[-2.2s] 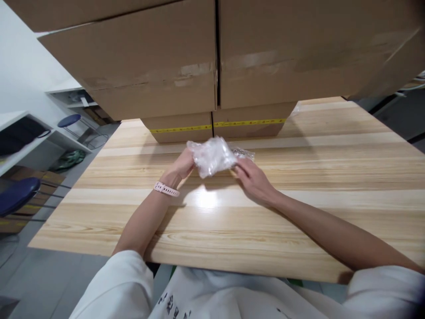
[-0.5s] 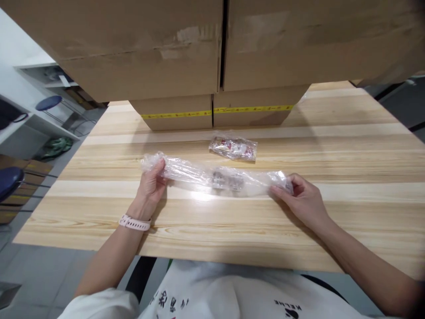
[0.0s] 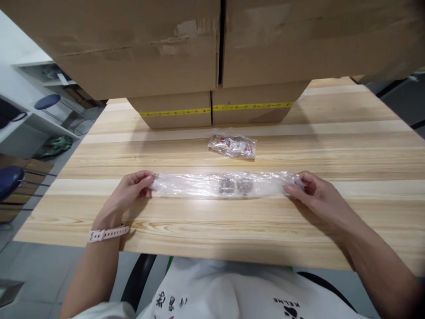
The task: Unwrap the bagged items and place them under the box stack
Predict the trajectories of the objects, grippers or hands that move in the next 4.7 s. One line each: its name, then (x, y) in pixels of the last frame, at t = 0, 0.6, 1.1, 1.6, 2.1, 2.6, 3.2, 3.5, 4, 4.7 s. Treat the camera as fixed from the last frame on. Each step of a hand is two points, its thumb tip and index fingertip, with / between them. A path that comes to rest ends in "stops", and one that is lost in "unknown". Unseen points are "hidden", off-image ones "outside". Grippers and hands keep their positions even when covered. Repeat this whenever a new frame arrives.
clear plastic wrap sheet: (224, 185) (231, 185) (231, 184) (230, 180) (236, 187) (219, 185) (219, 188) (220, 190) (223, 197) (223, 191)
small silver snack packets: (236, 186) (242, 183) (245, 184) (237, 174) (245, 182) (242, 186) (235, 180) (235, 181) (247, 188) (247, 188)
left hand: (157, 176)/(152, 179) (228, 192)/(229, 171) (218, 180)/(221, 173) (210, 185)/(210, 179) (230, 183)/(237, 175) (244, 227)/(239, 217) (219, 218)/(218, 222) (216, 216)/(214, 220) (185, 205)/(187, 214) (234, 227)/(231, 229)
right hand: (288, 185)/(293, 184) (258, 182)/(251, 168) (263, 182)/(259, 172) (254, 192)/(258, 194) (255, 182)/(250, 178) (259, 189)/(256, 185) (238, 205)/(245, 201) (246, 194)/(247, 199) (273, 181)/(277, 188) (256, 191)/(261, 199)

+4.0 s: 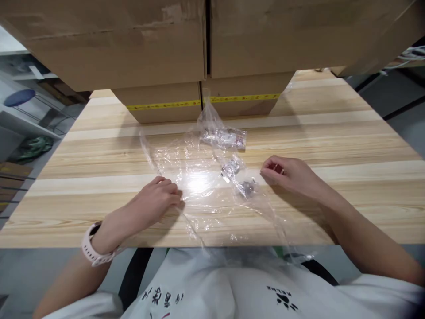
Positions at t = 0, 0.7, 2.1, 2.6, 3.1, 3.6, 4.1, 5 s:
clear plastic wrap sheet: (216, 188) (217, 181) (219, 174) (225, 188) (221, 187) (219, 189) (218, 190) (189, 187)
small silver snack packets: (238, 178) (238, 178) (238, 178) (241, 181) (237, 181) (237, 182) (240, 169) (277, 179)
left hand: (178, 198)/(181, 207) (227, 215)/(224, 217) (225, 257)/(250, 222) (226, 203)/(228, 195) (220, 203)/(217, 187) (215, 191)/(213, 192) (212, 178)/(209, 183) (194, 152)/(188, 160)
right hand: (262, 170)/(266, 176) (246, 179)/(251, 186) (286, 215)/(303, 224) (250, 198)/(245, 191) (246, 203)/(244, 197) (242, 202)/(237, 192) (244, 178)/(240, 173) (286, 193)/(257, 145)

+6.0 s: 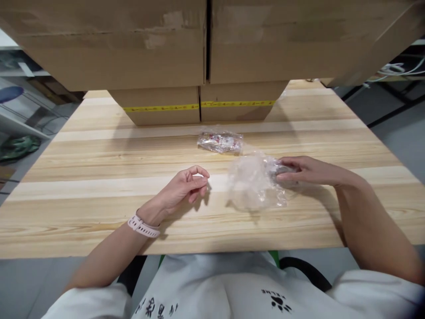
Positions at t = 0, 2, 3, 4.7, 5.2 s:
clear plastic wrap sheet: (254, 182) (294, 93) stops
small silver snack packets: (282, 172) (289, 92) (285, 95) stops
clear plastic wrap sheet: (220, 142) (220, 142) (212, 154) stops
gold snack bar packets: (221, 142) (221, 142) (212, 155) (204, 160) (205, 157)
left hand: (211, 179)/(207, 179) (212, 175)/(209, 180) (199, 172)/(191, 152) unknown
right hand: (282, 178)/(275, 168) (295, 95)/(295, 84) (227, 150)/(222, 144) (232, 144)/(235, 152) (242, 143)/(252, 151)

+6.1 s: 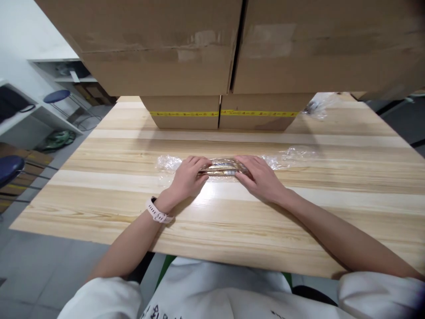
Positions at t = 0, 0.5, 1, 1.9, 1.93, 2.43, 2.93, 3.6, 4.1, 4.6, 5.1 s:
clear plastic wrap sheet: (224, 167) (223, 176) (226, 188) (229, 205) (229, 205) (233, 203) (231, 198) (237, 198) (250, 192) (243, 199) (250, 196)
gold snack bar packets: (222, 167) (221, 176) (224, 181) (230, 186) (228, 186) (228, 173) (231, 169) (238, 184) stops
left hand: (205, 173)/(211, 165) (204, 170)/(204, 156) (215, 180)/(218, 177) (223, 185)/(221, 177) (223, 185)/(222, 177) (231, 196)/(232, 187) (235, 243)/(235, 216) (236, 219)/(233, 202) (234, 223)/(227, 224) (219, 219)/(204, 216) (221, 204)/(196, 207)
right hand: (236, 174)/(230, 162) (242, 171)/(237, 163) (231, 204)/(230, 212) (231, 217)/(222, 221) (232, 211)/(222, 214) (242, 179)/(230, 174) (241, 193)/(239, 188) (256, 164)/(258, 169) (297, 140)/(293, 136) (261, 187)/(260, 184) (285, 141)/(287, 142)

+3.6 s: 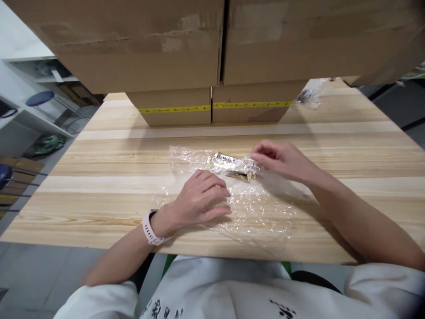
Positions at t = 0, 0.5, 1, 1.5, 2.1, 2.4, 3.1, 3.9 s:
clear plastic wrap sheet: (234, 193) (247, 186) (240, 193) (247, 190) (240, 190) (237, 188) (232, 191) (225, 176)
gold snack bar packets: (232, 167) (232, 167) (232, 167) (232, 167) (232, 167) (232, 180) (237, 170) (228, 197)
left hand: (234, 215)/(229, 198) (232, 219)/(225, 219) (217, 216)/(201, 214) (217, 200)/(193, 205) (196, 165)/(191, 151) (227, 200)/(221, 166) (229, 209)/(212, 152) (214, 175)/(212, 179)
right hand: (251, 157)/(254, 162) (291, 130)/(287, 127) (257, 180)/(257, 178) (279, 132)/(282, 132) (259, 148)/(256, 143) (226, 186)/(228, 163) (239, 174)/(233, 155) (242, 202)/(223, 192)

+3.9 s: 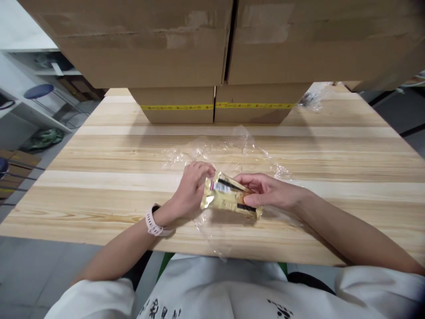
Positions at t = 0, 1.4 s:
clear plastic wrap sheet: (226, 175) (211, 185)
left hand: (215, 175)/(213, 178) (226, 190)/(223, 180)
right hand: (243, 202)/(224, 192) (227, 217)/(218, 168)

